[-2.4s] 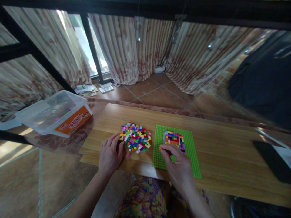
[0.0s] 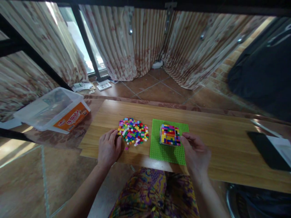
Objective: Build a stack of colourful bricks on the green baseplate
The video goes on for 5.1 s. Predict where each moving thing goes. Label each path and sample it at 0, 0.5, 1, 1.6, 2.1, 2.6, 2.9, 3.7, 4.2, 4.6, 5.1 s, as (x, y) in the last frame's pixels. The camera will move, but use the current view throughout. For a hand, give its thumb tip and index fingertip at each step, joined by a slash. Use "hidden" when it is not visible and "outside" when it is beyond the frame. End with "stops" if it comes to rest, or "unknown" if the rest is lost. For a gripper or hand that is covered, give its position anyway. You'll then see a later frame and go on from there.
small white brick: (136, 145) (134, 145) (134, 144) (166, 140) (167, 136) (170, 136) (170, 134) (168, 136) hidden hidden hidden
left hand: (121, 137)/(120, 131) (120, 138)/(119, 131) (120, 138)/(119, 132) (123, 142)/(120, 131) (126, 147)/(124, 137) (126, 147)/(124, 137) (126, 147)/(125, 136) (126, 147)/(125, 136) (124, 146)/(124, 137) (121, 151)/(125, 138) (128, 146)/(121, 128)
right hand: (181, 137)/(181, 136) (136, 146)/(131, 144) (135, 144)/(132, 146) (168, 142)/(166, 140) (168, 137)/(166, 136) (172, 137)/(170, 135) (172, 134)/(170, 134) (170, 134)/(169, 136) (132, 146)/(128, 146) (129, 143)/(127, 146) (164, 143)/(163, 142)

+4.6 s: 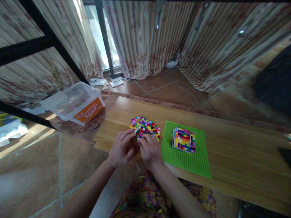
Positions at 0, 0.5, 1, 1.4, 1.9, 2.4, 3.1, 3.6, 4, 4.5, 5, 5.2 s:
small white brick: hidden (177, 146) (182, 140) (185, 142) (184, 139) stops
small white brick: hidden hidden hidden hidden hidden hidden hidden hidden (150, 132) (156, 136) (158, 141) (169, 143)
left hand: (132, 148)/(137, 136) (138, 144)/(134, 125) (145, 130)/(140, 116) (142, 121)/(138, 113) (145, 119)/(145, 114) (148, 123)/(150, 121) (142, 118)/(145, 117) stops
right hand: (140, 142)/(138, 144) (179, 147)/(177, 146) (184, 141)/(181, 141) (188, 141)/(185, 140) (186, 139)/(185, 140) (185, 139)/(184, 140) (146, 134)/(145, 131) (145, 132)/(146, 131) (152, 133)/(149, 133) (157, 136)/(153, 136) (159, 141)/(157, 140) (171, 144)/(168, 143)

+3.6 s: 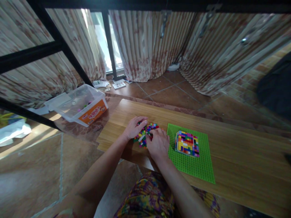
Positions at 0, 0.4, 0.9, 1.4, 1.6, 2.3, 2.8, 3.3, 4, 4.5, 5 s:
small white brick: hidden (153, 135) (158, 139) (161, 144) (173, 146) (188, 145) (190, 144) (189, 144) stops
right hand: (148, 134)/(149, 134) (155, 135)/(152, 135) (160, 138)/(156, 139) (162, 144)/(160, 143) (174, 147)/(171, 146) (190, 144)/(186, 144) (192, 145)/(189, 143) (190, 144)/(192, 143) (190, 143)/(192, 147) (170, 146)/(168, 143) (148, 134)/(147, 134)

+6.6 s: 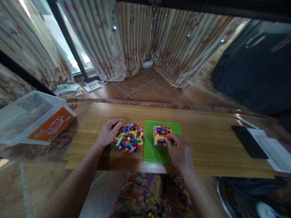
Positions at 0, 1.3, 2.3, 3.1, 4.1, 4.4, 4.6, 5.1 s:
right hand: (167, 138)/(165, 137) (168, 136)/(168, 136) (136, 155)/(130, 153) (133, 149)/(131, 151) (139, 138)/(135, 134) (139, 139)/(134, 138) stops

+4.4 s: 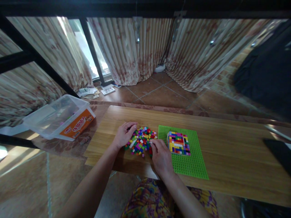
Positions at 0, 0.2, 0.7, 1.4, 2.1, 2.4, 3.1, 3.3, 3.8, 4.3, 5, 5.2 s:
small white brick: (151, 143) (151, 143) (149, 144) (181, 153) (184, 145) stops
right hand: (153, 144)/(148, 142) (154, 144)/(148, 142) (152, 145)/(147, 143) (183, 156)/(180, 153) (184, 146)/(182, 144) (185, 146)/(185, 144) (185, 142)/(185, 144) (185, 142)/(185, 145) (150, 154)/(147, 152) (138, 151)/(135, 153) (136, 150)/(135, 151) (135, 149)/(134, 150)

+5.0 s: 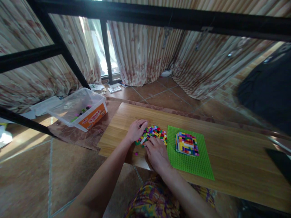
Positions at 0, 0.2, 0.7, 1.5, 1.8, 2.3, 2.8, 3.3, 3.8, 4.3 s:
small white brick: hidden hidden hidden hidden hidden hidden (153, 140) (165, 143) (194, 149) (184, 143)
right hand: (146, 146)/(144, 147) (146, 145)/(144, 146) (145, 145)/(143, 144) (147, 145)/(142, 143) (148, 145)/(143, 143) (150, 144)/(144, 142) (153, 140)/(149, 138) (165, 145)/(161, 142) (196, 151)/(192, 148) (187, 146)/(185, 143)

